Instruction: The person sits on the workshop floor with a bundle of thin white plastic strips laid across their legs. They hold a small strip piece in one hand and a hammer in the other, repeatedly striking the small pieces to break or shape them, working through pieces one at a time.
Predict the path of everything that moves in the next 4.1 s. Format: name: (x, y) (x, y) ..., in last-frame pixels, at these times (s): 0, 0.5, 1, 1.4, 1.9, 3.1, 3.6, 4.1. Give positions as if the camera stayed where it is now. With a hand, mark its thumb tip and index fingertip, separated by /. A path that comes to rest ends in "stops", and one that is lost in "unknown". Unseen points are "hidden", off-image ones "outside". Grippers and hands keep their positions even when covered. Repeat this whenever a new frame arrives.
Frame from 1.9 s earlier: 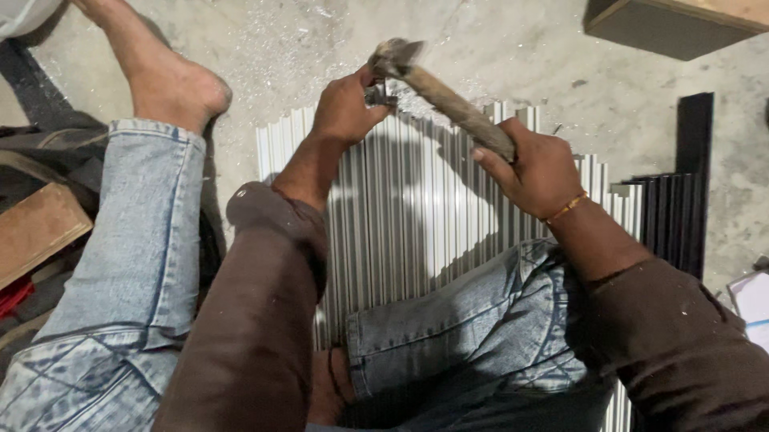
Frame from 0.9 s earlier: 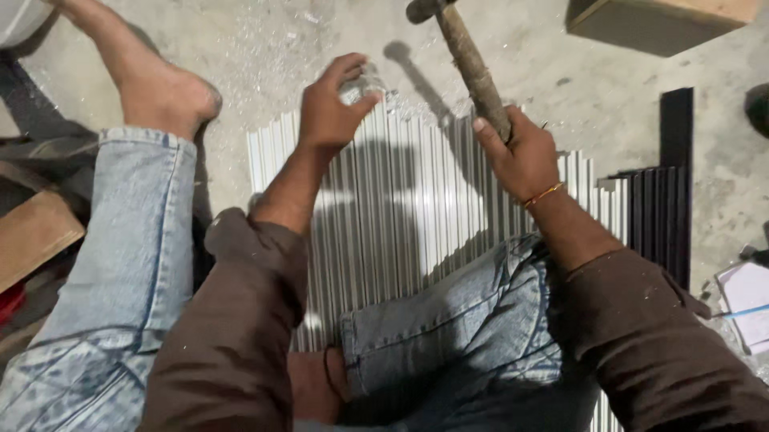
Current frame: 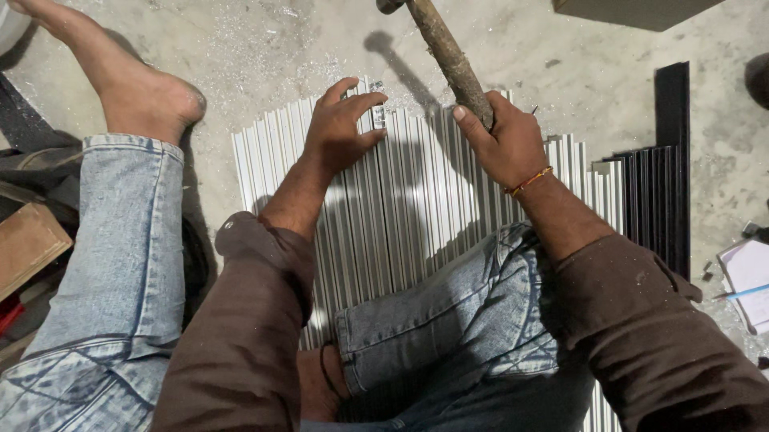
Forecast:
wooden-handled hammer: (447, 54) (457, 69) (456, 121) (470, 100) (482, 85) (469, 128) (468, 121) (489, 91)
small metal bracket piece: (379, 116) (383, 115) (390, 115) (390, 114) (375, 84) (399, 119) stops
left hand: (383, 137)/(382, 99) (387, 135)/(386, 96) (394, 131)/(392, 91) (395, 129)/(393, 91) (390, 116)/(381, 77) (399, 140)/(400, 105) (400, 138)/(401, 101) (396, 143)/(391, 101)
right hand: (458, 112)/(479, 114) (480, 128)/(503, 119) (489, 161)/(506, 142) (489, 148)/(511, 135) (496, 137)/(521, 126) (500, 167)/(521, 152) (493, 163)/(518, 150) (504, 142)/(531, 139)

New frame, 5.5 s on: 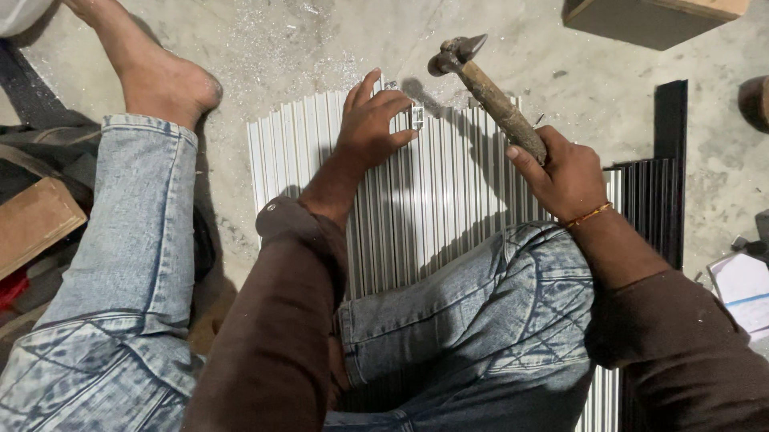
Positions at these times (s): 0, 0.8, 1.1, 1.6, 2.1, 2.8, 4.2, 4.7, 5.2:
wooden-handled hammer: (496, 104) (498, 126) (499, 116) (503, 110) (513, 104) (510, 111) (536, 115) (532, 110) (528, 108)
small metal bracket piece: (416, 118) (419, 117) (419, 115) (412, 111) (430, 126) (430, 125) (428, 124) (440, 123) (442, 126)
left hand: (413, 137)/(410, 101) (416, 137)/(412, 104) (414, 135)/(413, 98) (417, 131)/(411, 90) (423, 146)/(422, 111) (423, 147)/(422, 112) (426, 147)/(423, 110) (434, 143)/(430, 108) (435, 143)/(435, 107)
right hand: (509, 150)/(535, 147) (518, 167)/(541, 160) (516, 161)/(538, 151) (517, 159)/(543, 154) (523, 154)/(546, 148) (524, 159)/(548, 154) (537, 163)/(561, 160) (531, 159)/(557, 155) (532, 157)/(556, 154)

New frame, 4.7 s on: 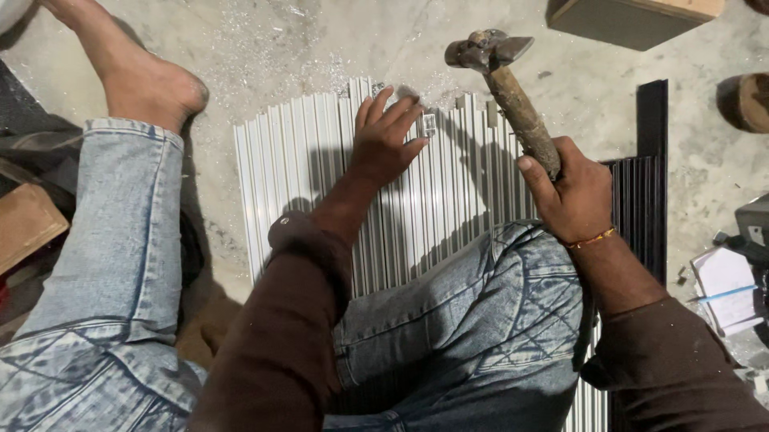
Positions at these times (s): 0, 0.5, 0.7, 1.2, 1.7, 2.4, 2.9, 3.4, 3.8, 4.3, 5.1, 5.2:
wooden-handled hammer: (518, 110) (515, 108) (510, 111) (508, 112) (507, 138) (525, 143) (543, 113) (553, 105) (547, 108) (535, 109) (531, 109) (527, 109)
small metal bracket piece: (429, 124) (430, 126) (429, 127) (429, 129) (433, 128) (431, 128) (440, 126) (457, 120) (453, 121) (451, 103) (448, 116) (447, 116)
left hand: (423, 143)/(418, 108) (424, 143)/(423, 108) (423, 147)/(423, 114) (419, 148)/(421, 114) (423, 145)/(423, 111) (422, 146)/(423, 115) (433, 152)/(432, 104) (448, 141)/(448, 105) (448, 141)/(447, 105) (448, 131)/(443, 91) (446, 133)/(439, 98) (445, 134)/(437, 99)
right hand: (519, 159)/(544, 154) (519, 157)/(542, 153) (518, 160)/(540, 152) (514, 159)/(538, 150) (525, 177)/(547, 165) (526, 176)/(547, 161) (544, 160)/(567, 160) (555, 156)/(576, 161) (551, 156)/(575, 155) (538, 160)/(561, 157) stops

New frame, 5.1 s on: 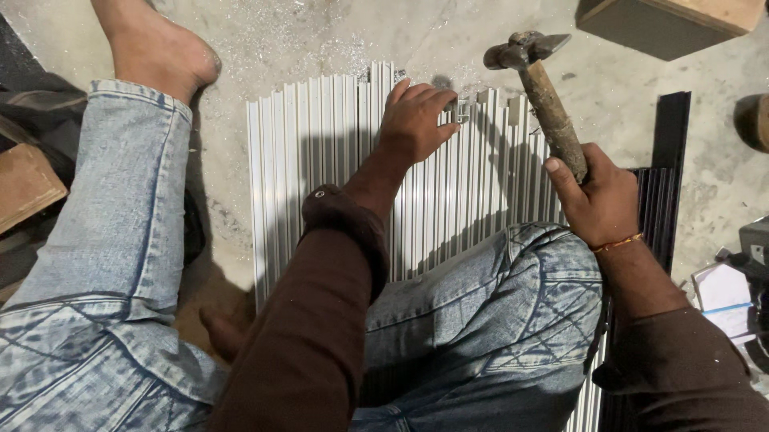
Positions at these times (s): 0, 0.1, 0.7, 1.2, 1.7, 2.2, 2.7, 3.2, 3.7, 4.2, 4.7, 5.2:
wooden-handled hammer: (549, 110) (545, 110) (525, 140) (555, 118) (553, 127) (560, 119) (558, 117) (547, 114) (533, 120) (522, 149) (540, 135) (588, 123)
left hand: (458, 129)/(454, 92) (457, 129)/(452, 93) (453, 129)/(450, 94) (451, 132)/(450, 94) (451, 130)/(449, 94) (459, 132)/(458, 97) (461, 139)/(469, 96) (458, 137)/(467, 99) (457, 137)/(468, 100) (455, 137)/(464, 88) (455, 136)/(463, 89) (468, 125)/(474, 88)
right hand: (546, 162)/(570, 162) (547, 163)/(568, 163) (545, 182)/(565, 174) (555, 167)/(577, 161) (547, 177)/(573, 176) (553, 171)/(577, 171) (551, 172)/(573, 172) (542, 170)/(566, 172) (536, 175)/(559, 175) (540, 191)/(561, 188) (550, 182)/(571, 182) (572, 177)/(577, 189)

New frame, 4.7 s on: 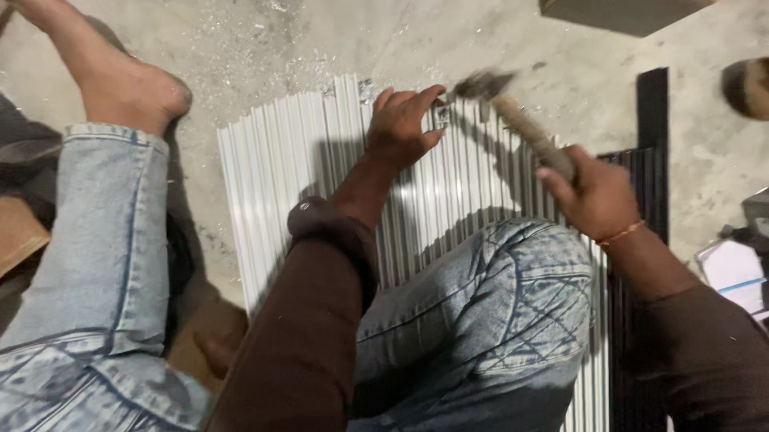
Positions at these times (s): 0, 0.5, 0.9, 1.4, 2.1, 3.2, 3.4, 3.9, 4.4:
wooden-handled hammer: (523, 126) (570, 108) (566, 107) (538, 123) (516, 141) (584, 115) (589, 113) (586, 114) (576, 114)
small metal bracket piece: (440, 114) (449, 103) (450, 116) (449, 114) (449, 116) (452, 86) (454, 93) stops
left hand: (440, 136)/(440, 89) (450, 124)/(451, 86) (449, 132)/(455, 92) (449, 133)/(451, 99) (446, 132)/(449, 95) (449, 112)/(447, 71) (451, 110)/(448, 66) (452, 118)/(451, 80) (450, 121)/(449, 81)
right hand: (538, 173)/(560, 170) (556, 166)/(564, 178) (552, 167)/(564, 174) (542, 175)/(563, 171) (534, 184)/(557, 179) (562, 177)/(570, 186) (564, 176)/(568, 189) (561, 176)/(564, 190) (557, 176)/(560, 183)

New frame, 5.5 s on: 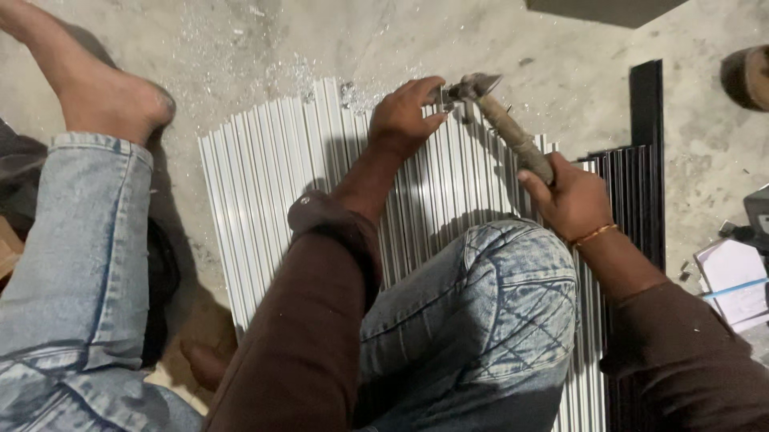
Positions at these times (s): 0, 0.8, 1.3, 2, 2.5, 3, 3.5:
wooden-handled hammer: (507, 128) (573, 116) (595, 154) stops
left hand: (441, 120)/(437, 84) (374, 175)/(382, 106) (134, 280)/(153, 248) (167, 221)/(154, 184) (200, 201)/(179, 171) (295, 178)/(266, 131) outside
right hand: (520, 176)/(548, 178) (581, 167)/(601, 143) (565, 196)/(565, 177) (534, 345)/(554, 333) (486, 314)/(466, 288) (436, 258)/(382, 248) (415, 192)/(348, 218)

